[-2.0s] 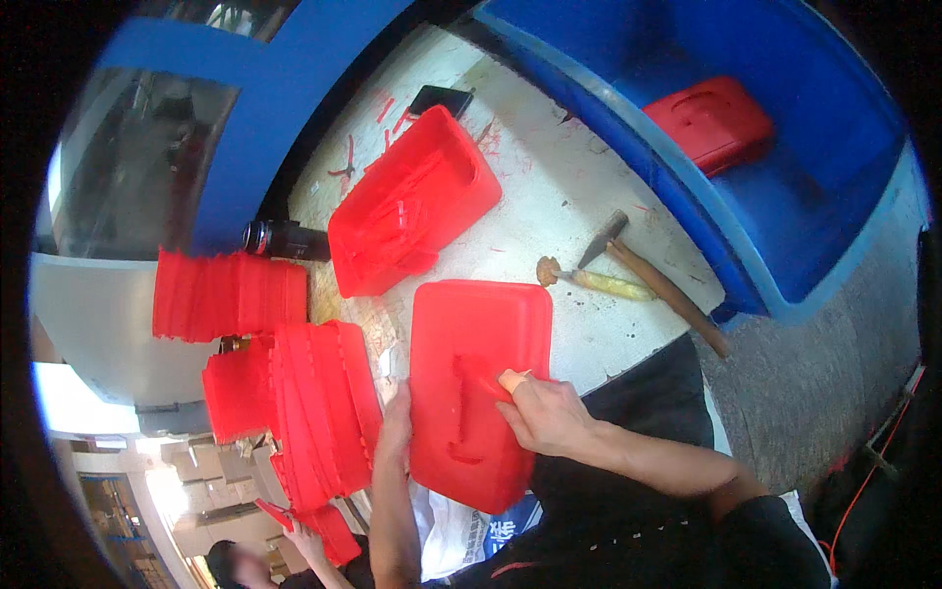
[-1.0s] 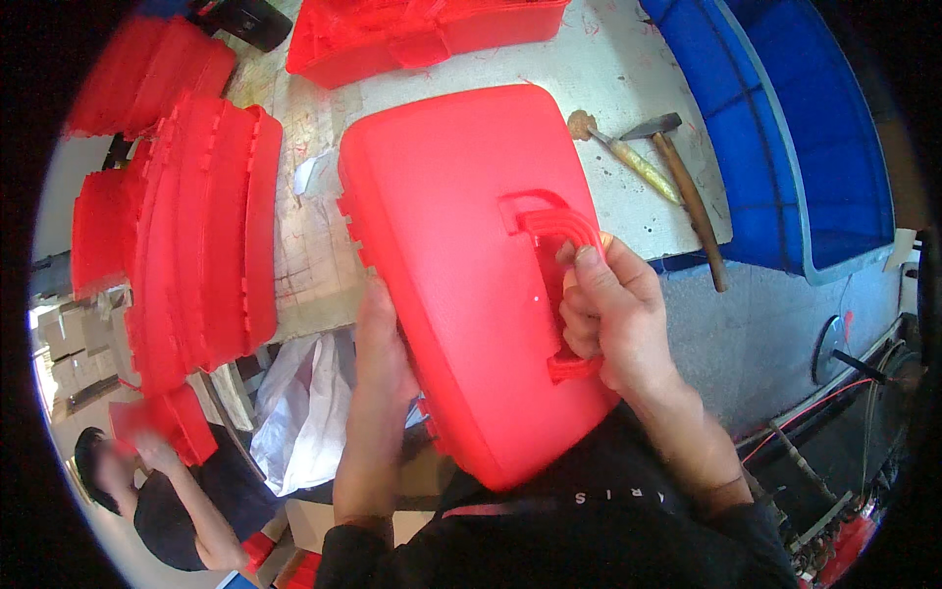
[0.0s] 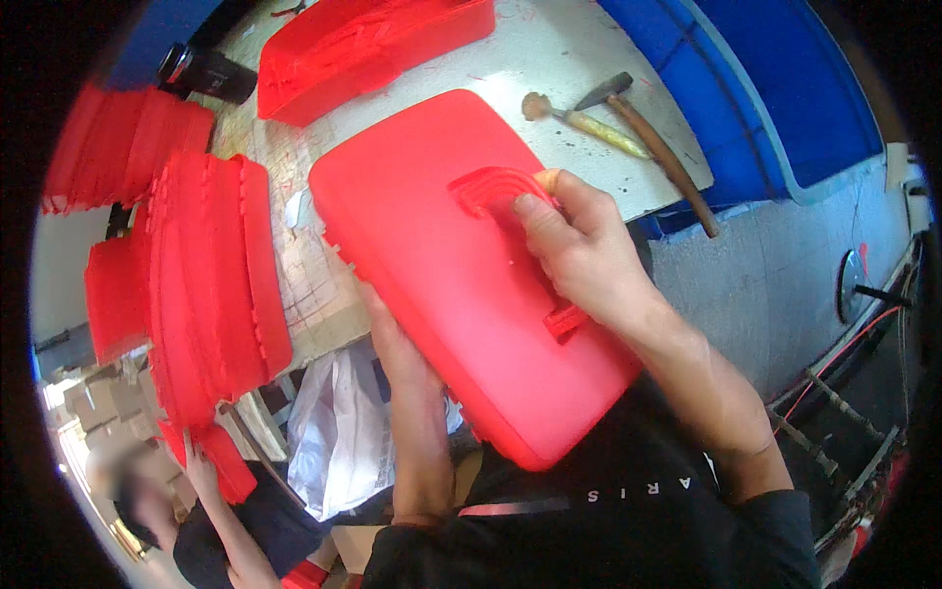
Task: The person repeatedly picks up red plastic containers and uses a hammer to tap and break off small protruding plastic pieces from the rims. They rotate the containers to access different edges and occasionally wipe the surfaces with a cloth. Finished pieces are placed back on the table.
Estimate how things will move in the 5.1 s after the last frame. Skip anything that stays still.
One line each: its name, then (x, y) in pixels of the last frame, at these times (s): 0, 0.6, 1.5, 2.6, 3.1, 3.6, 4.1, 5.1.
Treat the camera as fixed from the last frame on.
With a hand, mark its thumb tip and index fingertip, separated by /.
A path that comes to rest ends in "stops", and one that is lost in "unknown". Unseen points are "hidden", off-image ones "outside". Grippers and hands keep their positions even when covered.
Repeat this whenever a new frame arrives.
red plastic toolbox lid: (471, 272) (492, 262) (471, 219) (462, 268) (468, 266) (377, 248) (432, 274) (343, 320)
yellow-handled trimming knife: (602, 133) (602, 133) (602, 133) (602, 133) (602, 133) (602, 133) (511, 209) (538, 277)
red plastic carry handle: (537, 228) (556, 250) (586, 222) (552, 249) (557, 261) (374, 227) (385, 244) (423, 303)
left hand: (354, 289)/(392, 251) (473, 68)/(482, 87) (501, 68)/(510, 65) (458, 87)/(492, 55) (415, 103)/(434, 99) (231, 320)/(217, 263) (326, 427)/(399, 326) (291, 355)/(255, 300)
right hand: (521, 202)/(512, 209) (565, 264)/(551, 258) (587, 233)/(572, 219) (542, 277)/(523, 241) (540, 224)/(549, 145) (603, 146)/(592, 121) (513, 234)/(502, 218) (545, 271)/(541, 279)

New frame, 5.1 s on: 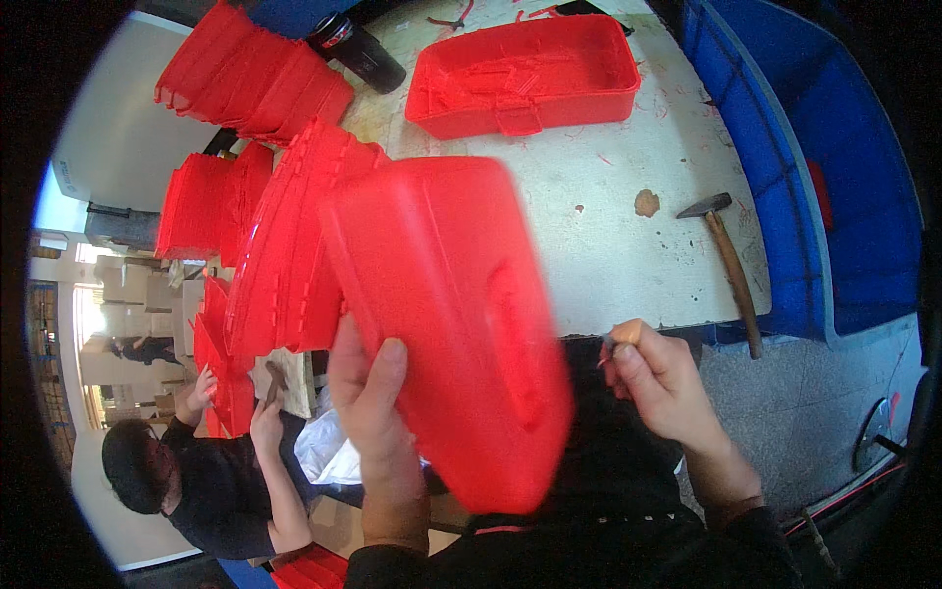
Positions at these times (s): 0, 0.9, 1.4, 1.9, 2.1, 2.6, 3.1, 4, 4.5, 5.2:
red plastic toolbox lid: (449, 331) (526, 321) (523, 311) (523, 319) (296, 256) (228, 197) (229, 206) (230, 226) stops
red plastic toolbox lid: (820, 194) (820, 194) (820, 194) (820, 194) (820, 194) (820, 194) (772, 189) hidden (488, 261) (545, 231)
yellow-handled trimming knife: (608, 350) (615, 340) (619, 348) (625, 329) (618, 300) (619, 219) stops
red plastic carry handle: (518, 342) (595, 344) (600, 343) hidden hidden hidden hidden hidden hidden hidden
left hand: (398, 342)/(376, 285) (476, 320)/(503, 282) (491, 325)/(509, 284) (538, 363)/(541, 318) (392, 415)/(375, 344) (248, 217)/(229, 213) (246, 220)/(228, 224) (410, 225)/(399, 191) (459, 365)/(442, 356) (475, 364)/(457, 355)
right hand: (615, 348)/(609, 353) (622, 342)/(630, 353) (626, 359)/(635, 366) (613, 357)/(629, 335) (617, 312)/(621, 288) (790, 314)/(788, 306) (767, 190)/(762, 170) unknown

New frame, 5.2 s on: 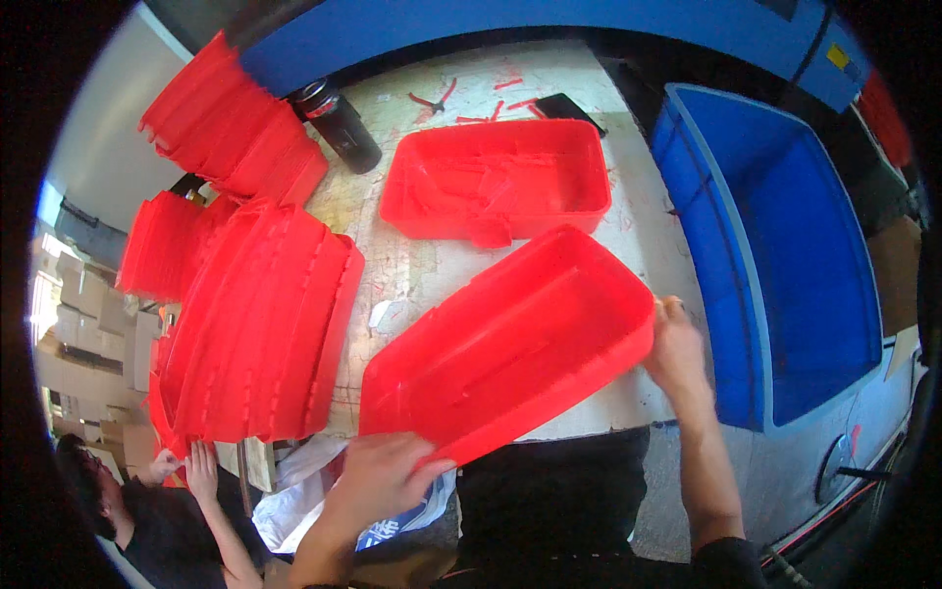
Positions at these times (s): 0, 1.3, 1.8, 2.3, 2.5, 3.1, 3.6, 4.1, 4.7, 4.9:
red plastic toolbox lid: (508, 346) (475, 378) (475, 378) (455, 357) (447, 378) (529, 419) (518, 418) (517, 423) stops
small red plastic strip: hidden (532, 311) (614, 414) (665, 438) (644, 414) hidden hidden (485, 315) (487, 333) (501, 343)
left hand: (442, 467)/(426, 459) (474, 344)/(494, 317) (596, 417)/(617, 388) (522, 264)/(516, 246) (401, 273)/(398, 252) (450, 348)/(456, 324) (472, 325)/(486, 299) (483, 332)/(473, 318) (475, 327)/(464, 321) (475, 325)/(464, 320)
right hand: (648, 324)/(650, 304) (538, 321)/(523, 307) (626, 434)/(611, 429) (668, 450)/(657, 447) (646, 425)/(637, 428) (526, 393)/(532, 381) (516, 330)/(523, 324) (500, 322)/(515, 323) (493, 328)/(485, 344) (497, 341)/(483, 340)

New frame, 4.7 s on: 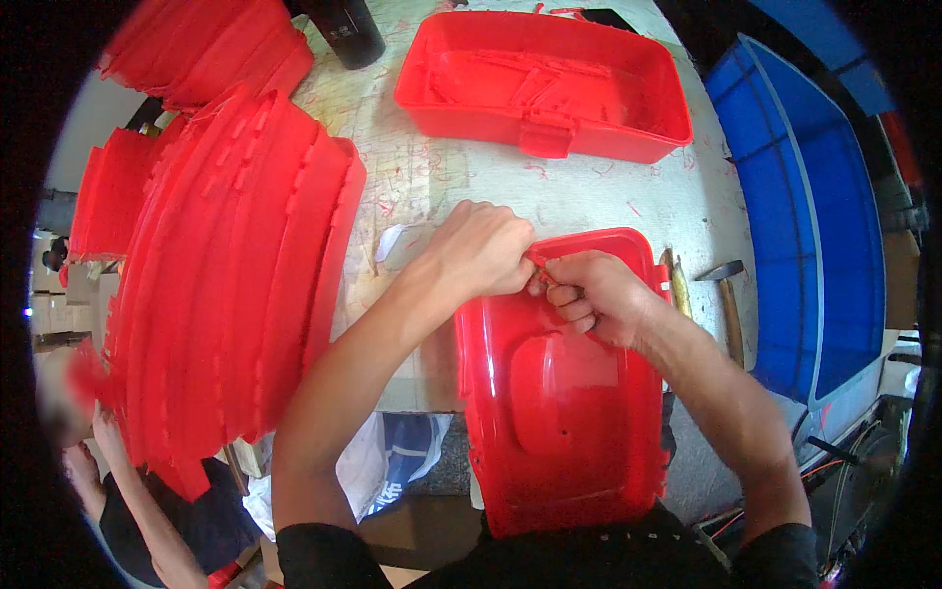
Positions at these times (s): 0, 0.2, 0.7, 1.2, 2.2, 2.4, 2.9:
red plastic toolbox lid: (564, 386) (564, 386) (563, 386) (567, 386) (606, 378) (618, 379) (573, 377)
small red plastic strip: (543, 272) (565, 287) (569, 292) (546, 260) (590, 232) hidden hidden
left hand: (520, 264)/(502, 254) (519, 260)/(504, 253) (522, 260)/(509, 252) (525, 258)/(519, 249) (560, 239)/(550, 230) (558, 258)/(550, 242) (471, 320)/(448, 320)
right hand: (550, 267)/(540, 287) (560, 284)/(540, 282) (563, 282)/(550, 292) (554, 257)/(544, 276) (598, 228)/(587, 234) (599, 250)/(605, 275) (532, 91)/(510, 87)

